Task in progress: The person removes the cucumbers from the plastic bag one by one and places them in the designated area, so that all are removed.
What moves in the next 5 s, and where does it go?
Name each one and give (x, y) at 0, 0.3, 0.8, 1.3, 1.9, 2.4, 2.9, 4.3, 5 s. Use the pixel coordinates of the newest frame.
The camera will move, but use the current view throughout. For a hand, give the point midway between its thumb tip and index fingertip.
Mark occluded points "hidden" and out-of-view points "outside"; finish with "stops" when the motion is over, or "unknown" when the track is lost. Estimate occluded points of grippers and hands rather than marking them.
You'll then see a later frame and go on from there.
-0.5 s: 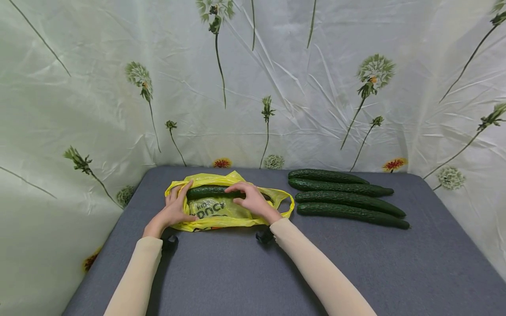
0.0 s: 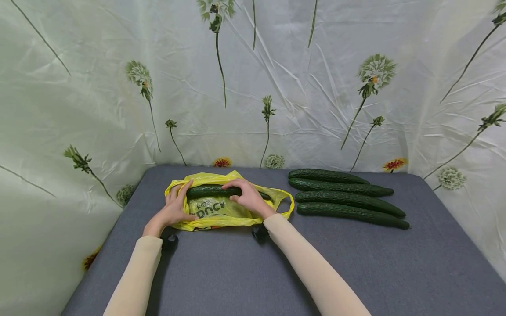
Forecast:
long green cucumber: (226, 190) (226, 190) (226, 190) (225, 191) (226, 191) (230, 189) (232, 188) (224, 185) (247, 189)
right hand: (222, 194) (221, 192) (222, 192) (223, 192) (223, 191) (229, 189) (233, 188) (227, 186) (249, 191)

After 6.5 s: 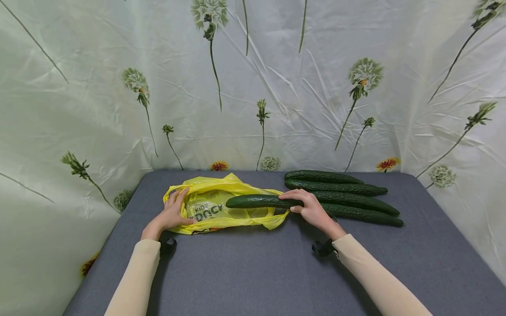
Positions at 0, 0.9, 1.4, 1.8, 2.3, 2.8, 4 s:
long green cucumber: (278, 201) (301, 208) (315, 212) (323, 213) (332, 216) (340, 220) (344, 220)
right hand: (283, 204) (306, 212) (317, 215) (326, 217) (339, 219) (347, 223) (353, 220)

